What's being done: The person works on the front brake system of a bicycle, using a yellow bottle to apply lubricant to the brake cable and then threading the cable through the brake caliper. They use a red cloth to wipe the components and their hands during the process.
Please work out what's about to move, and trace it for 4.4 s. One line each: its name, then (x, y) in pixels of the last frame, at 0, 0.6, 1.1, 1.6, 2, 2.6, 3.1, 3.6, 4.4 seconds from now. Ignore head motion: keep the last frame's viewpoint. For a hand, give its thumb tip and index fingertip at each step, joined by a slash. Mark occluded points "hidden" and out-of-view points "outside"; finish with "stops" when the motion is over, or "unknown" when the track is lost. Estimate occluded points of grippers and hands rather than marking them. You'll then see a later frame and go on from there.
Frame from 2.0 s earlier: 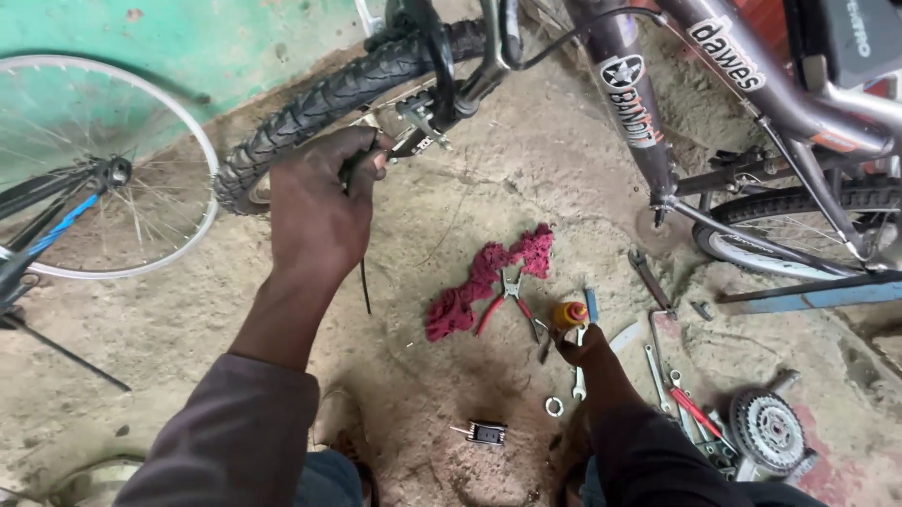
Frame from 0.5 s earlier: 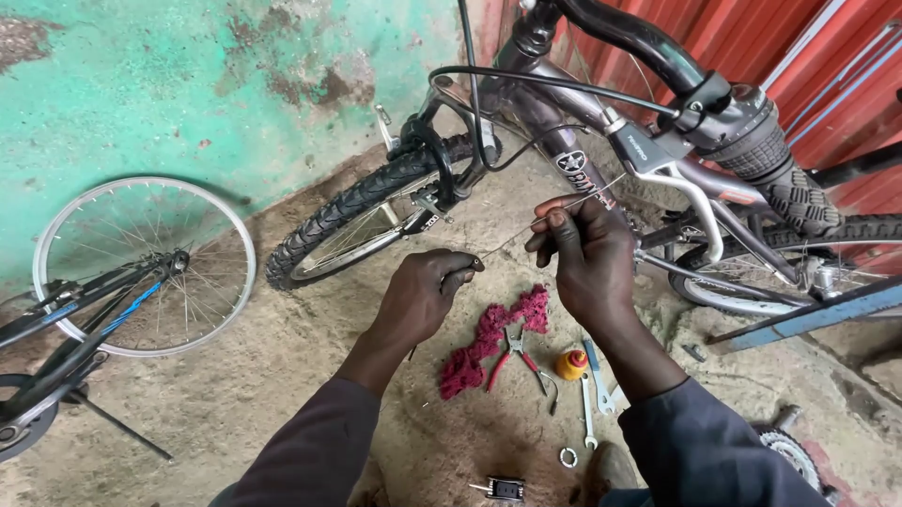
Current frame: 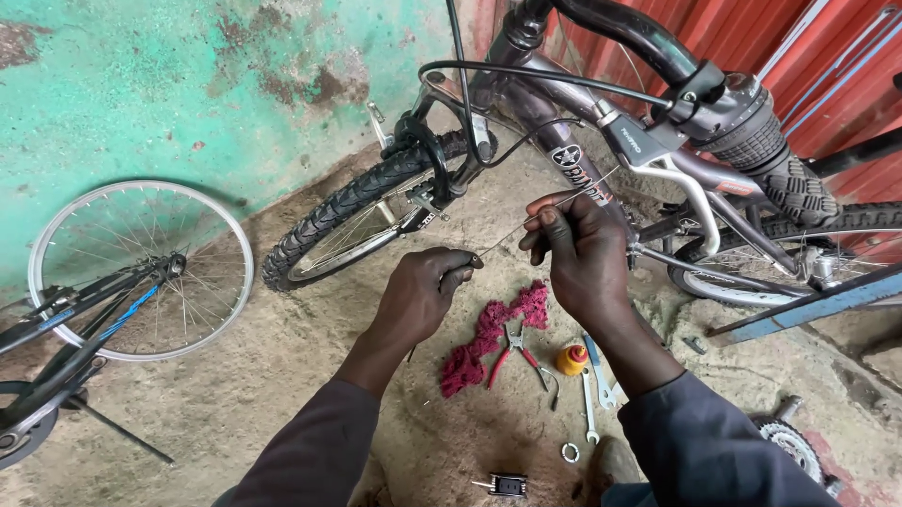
thin silver brake cable: (521, 227) (517, 228) (535, 220) (524, 214) (506, 187) (509, 220) (535, 173) (489, 198) (485, 183)
black brake cable housing: (410, 356) (408, 357) hidden hidden hidden hidden hidden (434, 347) (440, 330)
left hand: (468, 268)/(476, 264) (469, 269)/(476, 267) (475, 268)/(481, 267) (477, 276)/(481, 277) (487, 285)/(491, 280) (479, 298)/(486, 299) (486, 272)/(491, 276) (493, 263)/(496, 272) (494, 256)/(494, 258)
right hand: (548, 210)/(532, 215) (544, 212)/(529, 219) (497, 240)/(493, 246) (511, 235)/(510, 246) (513, 216)/(507, 219) (522, 277)/(523, 285) (521, 228)/(521, 232) (503, 225)/(500, 236) (488, 228)/(490, 218)

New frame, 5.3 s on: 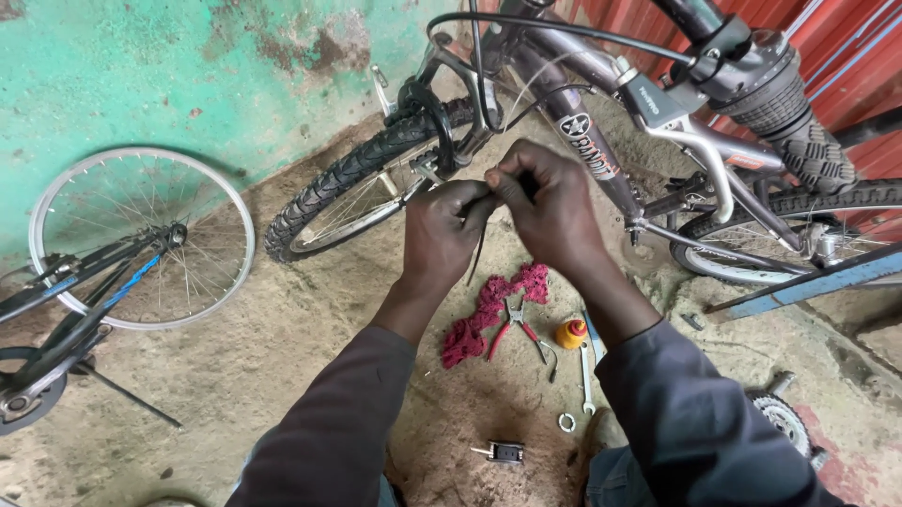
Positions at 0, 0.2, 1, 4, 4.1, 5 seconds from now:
thin silver brake cable: (513, 113) (505, 113) (519, 291) (531, 255) hidden hidden
black brake cable housing: (476, 256) (478, 253) (531, 210) (508, 145) (515, 132) (450, 47)
left hand: (496, 198)/(497, 200) (484, 190)/(486, 193) (492, 360)/(477, 341) unknown
right hand: (489, 175)/(495, 186) (486, 178)/(487, 177) (515, 283)/(515, 301) (515, 202)/(495, 201) (534, 187)/(515, 182) (531, 78)/(498, 69)

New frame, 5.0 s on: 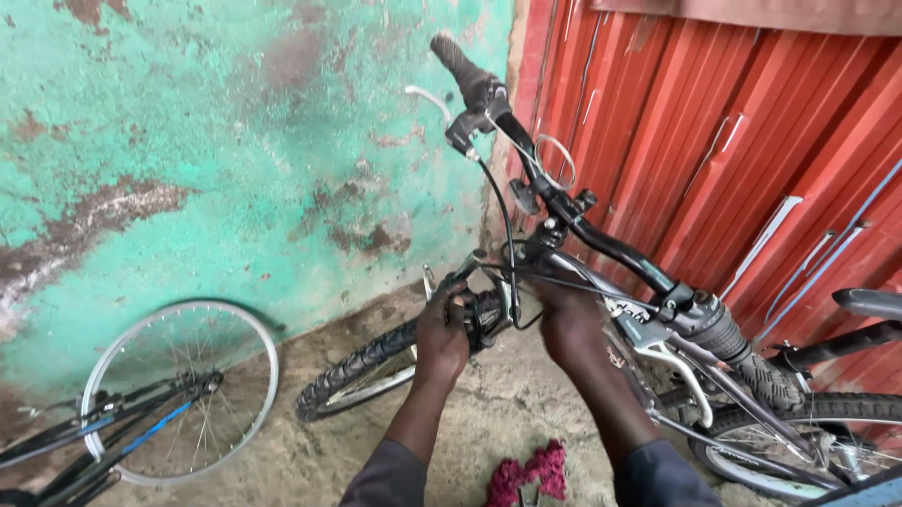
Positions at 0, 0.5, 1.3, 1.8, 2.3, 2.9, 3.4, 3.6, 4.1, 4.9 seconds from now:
thin silver brake cable: hidden hidden (437, 346) (475, 353) (463, 339) (477, 345) (449, 342) stops
black brake cable housing: (486, 263) (457, 227) (479, 214) (495, 244) (489, 236) (498, 243) (474, 245) hidden hidden hidden
red cloth: (517, 479) (517, 479) (517, 479) (517, 479) (517, 479) (517, 479) (517, 479) (517, 479) (504, 481) (478, 433)
left hand: (453, 299)/(460, 284) (448, 257)/(453, 247) (425, 271)/(442, 276) (470, 296)/(470, 304) (445, 271)/(442, 271) (450, 277)/(446, 284) (446, 299)/(431, 272) (446, 393)/(424, 381) (468, 481)/(464, 501) (467, 412)/(463, 424)
right hand: (545, 291)/(521, 283) (467, 228)/(449, 213) (440, 404)/(433, 358) (485, 363)/(476, 362) (471, 354)/(464, 353) (485, 366)/(478, 367) (495, 387)/(487, 369) (508, 437)/(509, 429) outside (481, 436)/(477, 412)

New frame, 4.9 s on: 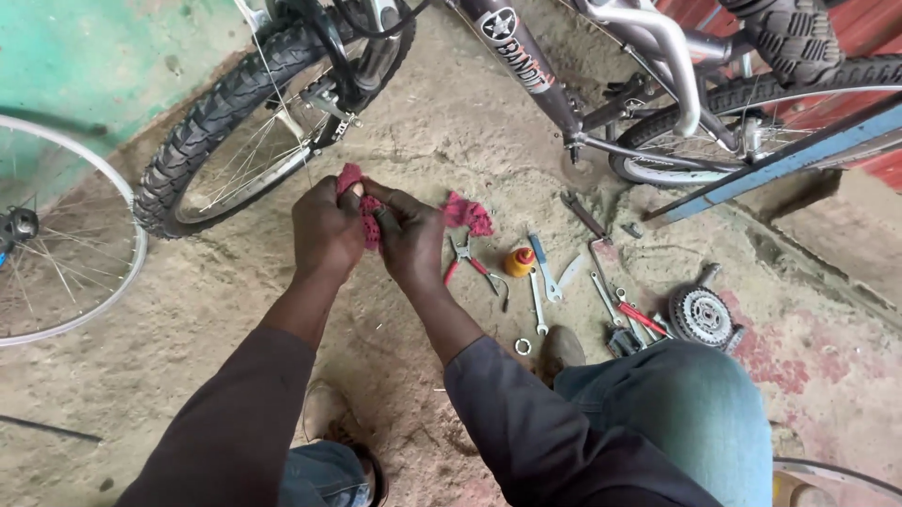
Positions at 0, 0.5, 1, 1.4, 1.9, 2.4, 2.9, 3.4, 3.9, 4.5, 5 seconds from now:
thin silver brake cable: (275, 87) (275, 87) (275, 87) (275, 87) (275, 87) (275, 87) (275, 87) (275, 87) (275, 87) (275, 87) (250, 106)
red cloth: (366, 211) (372, 259) (373, 284) stops
curved metal cable guide tube: (505, 287) (505, 287) (505, 287) (486, 291) (337, 186) (349, 150) (279, 153) (277, 142) (304, 118) (211, 131) (228, 146)
left hand: (354, 186)/(354, 201) (350, 210)/(334, 201) (404, 269)/(394, 247) (376, 272)/(383, 279) (340, 193)/(359, 193) (343, 147)/(360, 146) (243, 91)/(268, 120) (174, 88)/(224, 131) (303, 133)/(311, 111) (182, 115)/(225, 128) (208, 128)/(244, 139)
right hand: (378, 211)/(364, 184) (410, 252)/(421, 261) (502, 305)/(512, 311) (478, 300)/(482, 308) (371, 191)/(368, 180) (392, 146)/(391, 134) (400, 109)/(381, 117) (302, 155)/(303, 157) (340, 125)/(342, 124) (332, 139)/(325, 138) (294, 155)/(291, 159)

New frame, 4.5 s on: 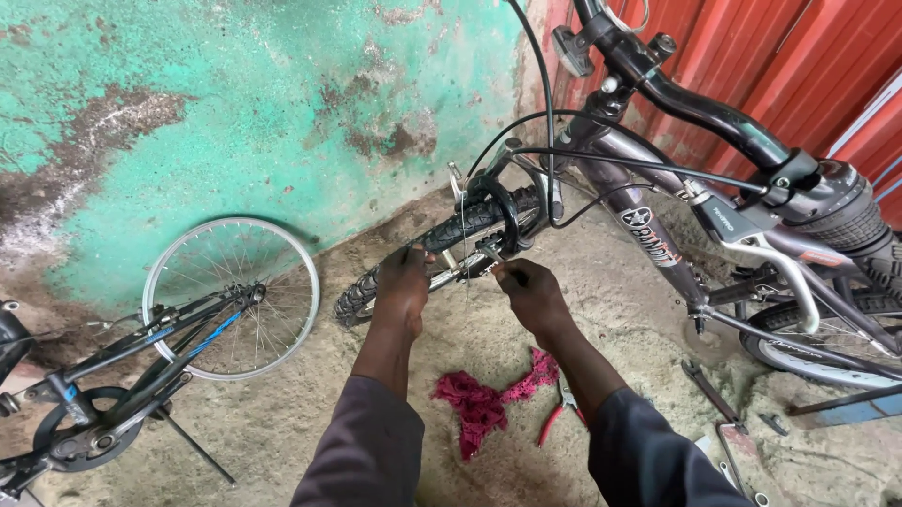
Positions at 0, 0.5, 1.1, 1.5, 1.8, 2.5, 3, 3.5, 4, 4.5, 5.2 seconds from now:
thin silver brake cable: (465, 253) (461, 249) (459, 268) (424, 231) (427, 230) (425, 231) (423, 230) (421, 231) (422, 233) (421, 237) (439, 278)
black brake cable housing: (550, 113) (550, 113) (533, 69) (521, 82) (523, 80) (520, 79) (517, 78) (515, 78) (515, 78) (520, 81) (535, 98)
curved metal cable guide tube: (427, 259) (436, 270) (450, 280) (451, 285) (452, 287) (453, 286) (452, 288) (452, 288) (452, 289) (454, 294) (430, 289)
left hand: (413, 247)/(432, 258) (425, 257)/(443, 266) (448, 273)/(449, 275) (454, 278)/(456, 275) (454, 278)/(459, 275) (459, 279)/(464, 274) (459, 279)/(463, 277) (461, 278)/(465, 276) (463, 276)/(466, 276) (462, 273)/(467, 273) (440, 286)/(449, 306)
right hand: (501, 276)/(494, 274) (467, 281)/(462, 283) (465, 261)/(475, 259) (468, 255)/(472, 255) (467, 256)/(472, 257) (465, 255)/(468, 257) (468, 255)/(470, 257) (466, 254)/(469, 256) (464, 254)/(466, 259) (465, 260)/(465, 263) (466, 284)/(443, 273)

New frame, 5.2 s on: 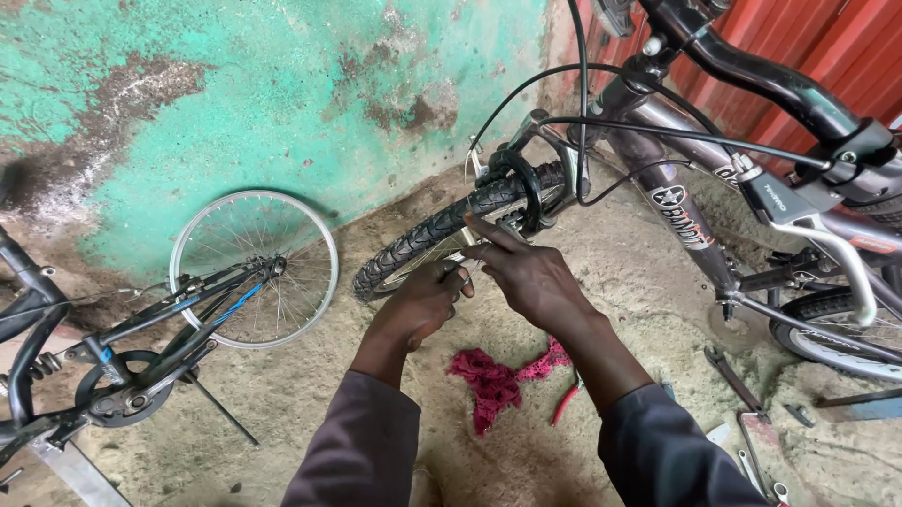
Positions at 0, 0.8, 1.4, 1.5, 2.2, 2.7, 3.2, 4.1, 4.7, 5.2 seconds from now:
thin silver brake cable: (462, 258) (473, 252) (474, 253) (473, 259) (467, 305) (494, 277) (503, 274) (506, 224) (493, 189) (489, 190)
black brake cable housing: (571, 66) (595, 83) (606, 68) (602, 74) (573, 82) (537, 108) (540, 87) (551, 59) (560, 56) (556, 74)
curved metal cable guide tube: (451, 269) (462, 259) (460, 260) (465, 264) (456, 266) (432, 242) (446, 227) (469, 154) (467, 129) (468, 137)
left hand: (462, 266)/(470, 287) (459, 252)/(471, 256) (455, 265)/(463, 262) (463, 267)/(471, 262) (452, 252)/(449, 254) (425, 217)/(423, 222) (437, 206)/(445, 209) (470, 163)/(464, 162) (471, 122)/(470, 117) (466, 130)/(469, 123)
right hand: (489, 265)/(465, 253) (479, 264)/(479, 258) (489, 266)/(488, 262) (478, 269)/(478, 266) (483, 320)/(473, 326) (542, 303)/(543, 316) (553, 301)/(556, 313) (526, 249)/(520, 258) (504, 219)/(500, 222) (505, 224)/(500, 228)

